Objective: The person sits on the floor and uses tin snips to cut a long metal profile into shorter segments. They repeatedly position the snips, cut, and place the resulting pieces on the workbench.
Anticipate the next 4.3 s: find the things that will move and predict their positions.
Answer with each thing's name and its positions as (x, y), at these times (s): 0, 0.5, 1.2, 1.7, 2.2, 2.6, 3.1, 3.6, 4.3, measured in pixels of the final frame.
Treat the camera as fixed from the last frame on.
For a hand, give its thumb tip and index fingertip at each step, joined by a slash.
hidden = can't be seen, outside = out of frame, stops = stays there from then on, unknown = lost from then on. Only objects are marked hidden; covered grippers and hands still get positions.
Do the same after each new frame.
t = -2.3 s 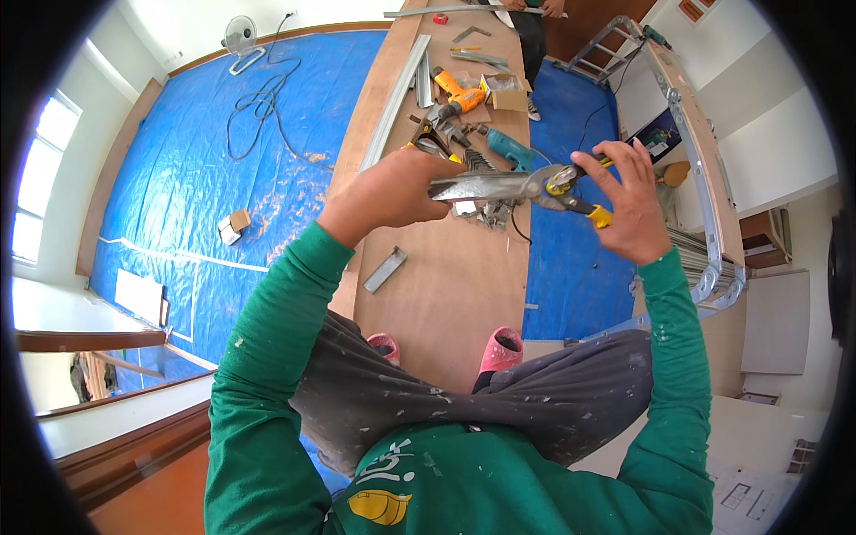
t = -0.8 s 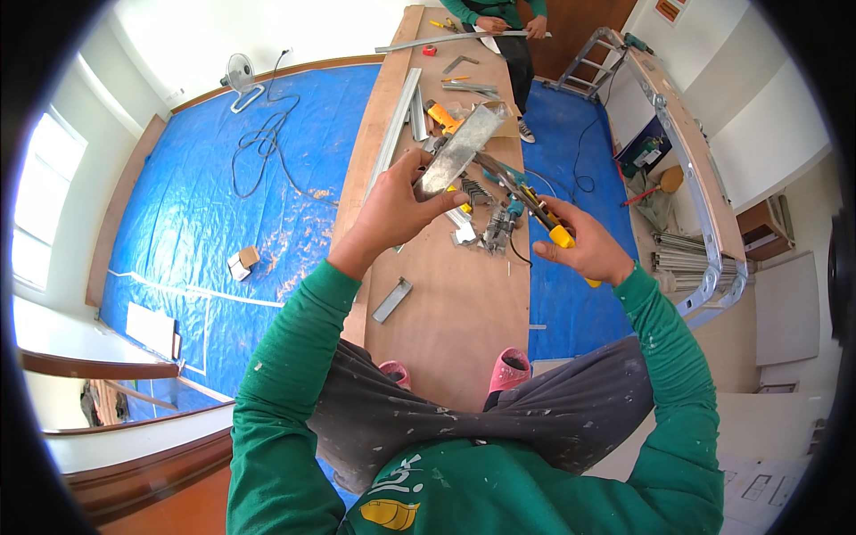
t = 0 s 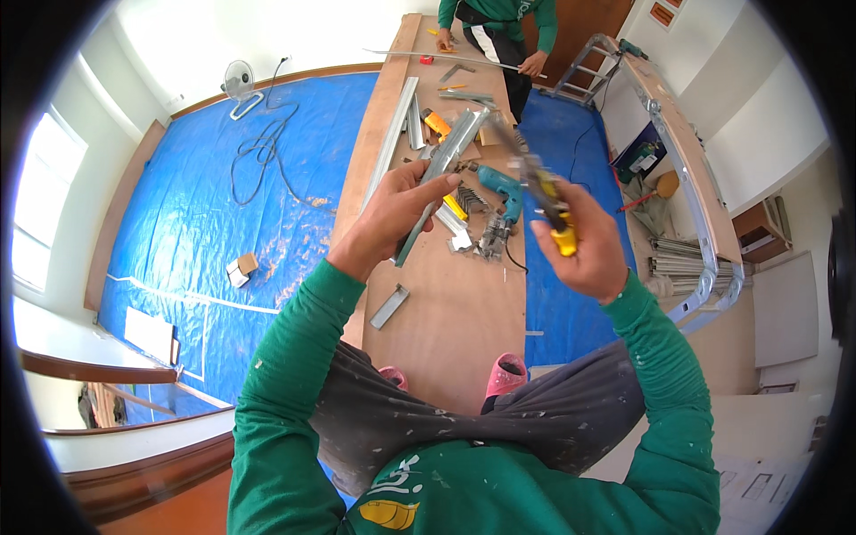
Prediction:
short metal profile piece: (439, 174) (414, 173) (365, 168) (359, 170) (357, 164) (367, 161) (370, 159) (366, 165) (366, 155)
yellow-handled tin snips: (538, 185) (554, 167) (464, 266) (445, 280) stops
wooden-handled claw hammer: hidden hidden (464, 177) (464, 177) (464, 177) (460, 184) (469, 189) (456, 183) (462, 128)
left hand: (460, 177)/(450, 192) (434, 159)/(426, 176) (389, 164)/(375, 165) (380, 170)/(369, 167) (374, 170)/(366, 166) (384, 169)/(376, 166) (385, 169)/(375, 165) (383, 171)/(375, 169) (383, 157)/(380, 156)
right hand: (538, 230)/(543, 189) (541, 222)/(549, 178) (465, 291)/(479, 262) (442, 306)/(455, 272) (453, 205)/(467, 187) (451, 224)/(460, 221) (482, 212)/(484, 209) (462, 202)/(471, 194) (471, 173)/(468, 166)

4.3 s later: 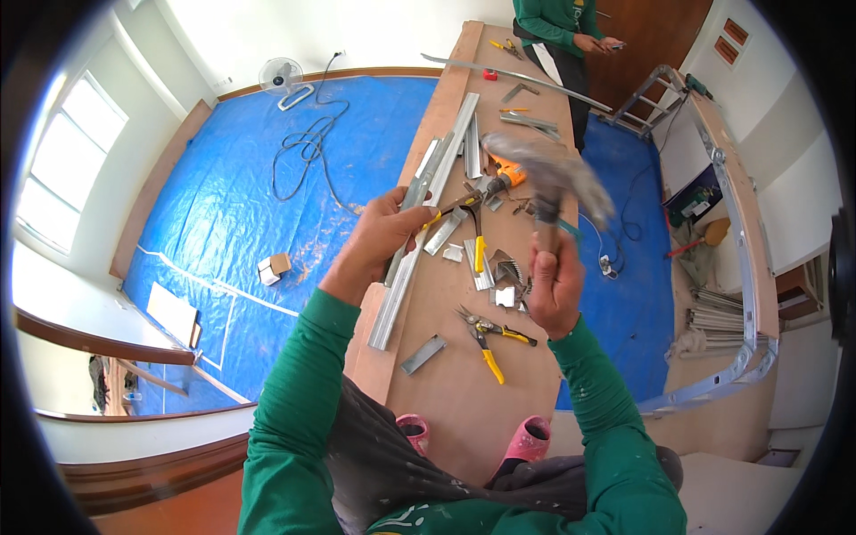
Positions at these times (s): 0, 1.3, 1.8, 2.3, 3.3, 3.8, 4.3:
short metal profile piece: (417, 201) (418, 200) (421, 189) (414, 193) (446, 219) (460, 210) (445, 199)
wooden-handled claw hammer: (547, 214) (564, 219) (505, 225) (520, 225) (526, 265) (525, 266) (530, 277)
left hand: (437, 208)/(433, 202) (433, 220)/(430, 207) (435, 215)/(423, 202) (419, 215)/(405, 201) (455, 246)/(434, 221) (465, 248)/(443, 222) (459, 243)/(435, 221)
right hand: (539, 248)/(536, 234) (547, 261)/(547, 246) (528, 264)/(527, 247) (526, 260)/(529, 242) (527, 283)/(535, 276) (532, 279)/(537, 268) (479, 339)/(494, 310)

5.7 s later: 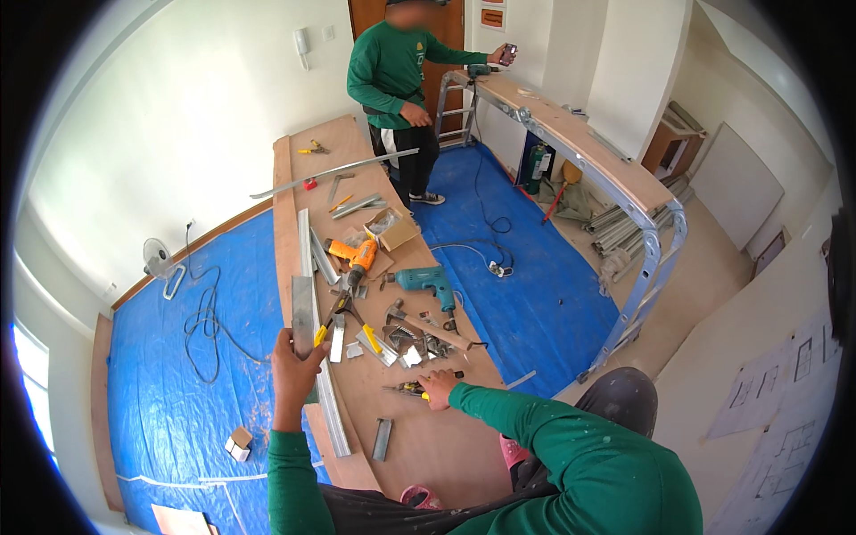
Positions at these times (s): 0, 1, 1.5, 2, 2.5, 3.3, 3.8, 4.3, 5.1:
short metal profile piece: (304, 324) (275, 306) (205, 73) (142, 3) (147, 32) hidden (278, 368) (350, 402) (329, 427)
yellow-handled tin snips: (417, 389) (420, 389) (416, 388) (418, 388) (419, 387) (414, 383) (535, 14) (671, 206) (748, 97)
left hand: (328, 343)/(306, 339) (299, 323)/(280, 323) (230, 123)/(193, 110) (166, 39)/(152, 3) (181, 73)/(132, 65) (153, 29)/outside (275, 392)/(266, 374) (362, 418)/(366, 407) (337, 431)/(335, 429)
right hand: (433, 402)/(424, 379) (433, 401)/(423, 378) (435, 401)/(422, 377) (433, 400)/(421, 377) (428, 395)/(420, 377) (423, 395)/(415, 374) outside (684, 231)/(662, 207) (736, 110)/(752, 71)

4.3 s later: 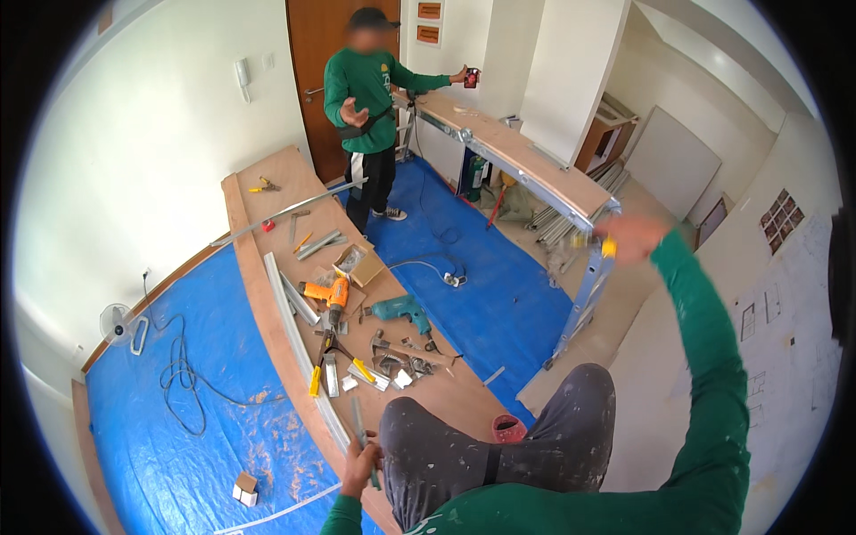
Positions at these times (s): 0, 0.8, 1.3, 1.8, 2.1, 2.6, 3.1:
short metal profile piece: (360, 435) (338, 460) (378, 354) (445, 396) (426, 346) (388, 349) (375, 361)
yellow-handled tin snips: (605, 242) (675, 155) (608, 211) (508, 356) (499, 328) (465, 352) (446, 413)
left hand: (375, 445)/(374, 436) (346, 462)/(343, 461) (385, 372)/(370, 359) (460, 393)/(451, 398) (439, 355)/(432, 347) (406, 353)/(392, 341) (394, 364)/(382, 363)
right hand: (615, 255)/(597, 237) (663, 164)/(683, 132) (598, 226)/(605, 186) (523, 369)/(515, 360) (508, 348)/(498, 338) (481, 371)/(466, 356) (452, 431)/(448, 400)

